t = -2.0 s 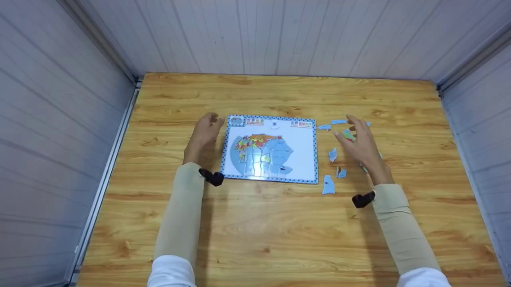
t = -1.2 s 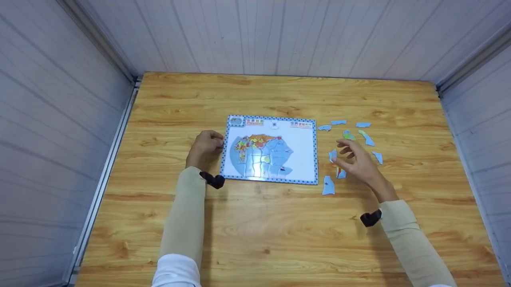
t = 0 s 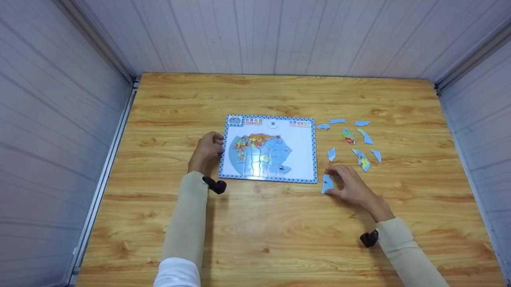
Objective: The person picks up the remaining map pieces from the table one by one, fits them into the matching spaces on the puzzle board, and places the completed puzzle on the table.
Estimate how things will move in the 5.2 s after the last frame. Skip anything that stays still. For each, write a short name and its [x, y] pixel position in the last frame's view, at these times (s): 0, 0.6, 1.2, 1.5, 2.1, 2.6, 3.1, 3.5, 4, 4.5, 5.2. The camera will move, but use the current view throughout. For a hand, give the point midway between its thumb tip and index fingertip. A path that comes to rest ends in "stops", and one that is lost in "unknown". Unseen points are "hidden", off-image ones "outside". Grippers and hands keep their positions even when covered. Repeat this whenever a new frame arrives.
large blue ocean puzzle piece: [327, 184] [329, 182] [328, 177] [330, 172] [322, 165] [318, 157] [307, 158] [299, 160] [292, 161] stops
right hand: [323, 179] [325, 175] [329, 173] [332, 166] [324, 158] [320, 151] [309, 151] [300, 153] [293, 153] stops

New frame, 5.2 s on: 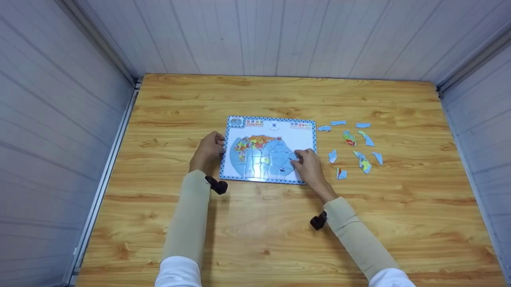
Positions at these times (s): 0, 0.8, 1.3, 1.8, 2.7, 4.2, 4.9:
small tapered blue puzzle piece: [333, 156] [333, 156] [333, 156] [333, 156] [333, 156] [331, 154] [321, 158]
right hand: [290, 155] [291, 156] [296, 155] [310, 151] [334, 152] [331, 148] [322, 151]

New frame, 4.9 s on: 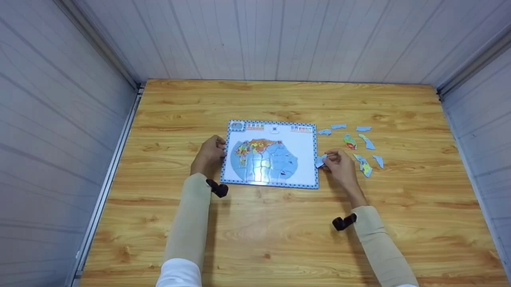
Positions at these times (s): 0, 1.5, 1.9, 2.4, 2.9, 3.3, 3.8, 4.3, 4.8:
small tapered blue puzzle piece: [321, 161] [294, 178] stops
right hand: [322, 155] [300, 172] [298, 175] [296, 176] [295, 177] [293, 177] [293, 176] [303, 171] [319, 167]

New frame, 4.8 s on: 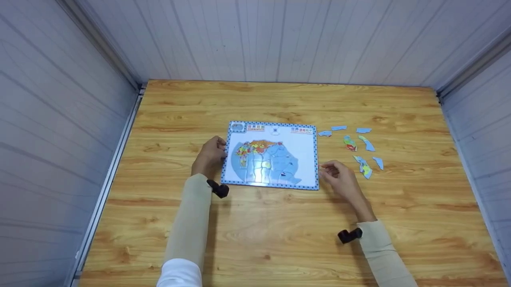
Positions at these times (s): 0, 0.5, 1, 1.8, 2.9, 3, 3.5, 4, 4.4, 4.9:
blue puzzle piece with red stripe: [342, 179] [342, 179] [342, 179] [343, 180] [315, 172] [313, 172] [302, 174] stops
right hand: [319, 168] [336, 171] [343, 177] [344, 178] [317, 168] [314, 168] [304, 170] [300, 171] stops

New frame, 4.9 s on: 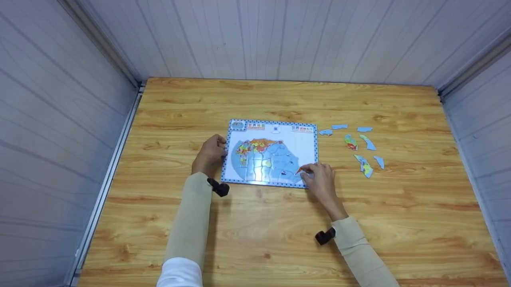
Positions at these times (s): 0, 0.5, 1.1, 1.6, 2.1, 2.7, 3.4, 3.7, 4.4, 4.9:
long blue puzzle piece with yellow-green land: [364, 166] [364, 166] [364, 166] [364, 166] [364, 166] [364, 164] [365, 164] [363, 166] [349, 166] [328, 164]
right hand: [298, 170] [298, 170] [302, 168] [321, 163] [345, 161] [363, 164] [365, 165] [364, 165] [352, 163] [330, 160]

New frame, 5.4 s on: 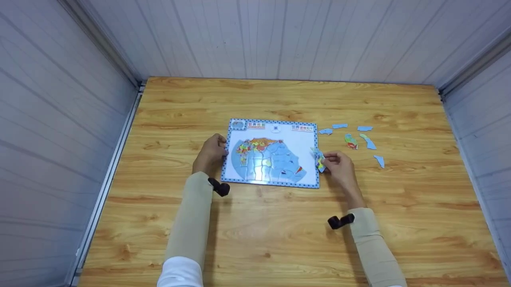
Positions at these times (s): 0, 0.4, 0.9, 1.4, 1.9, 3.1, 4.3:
long blue puzzle piece with yellow-green land: [319, 160] [312, 159] [302, 159] stops
right hand: [321, 156] [314, 155] [305, 155] stops

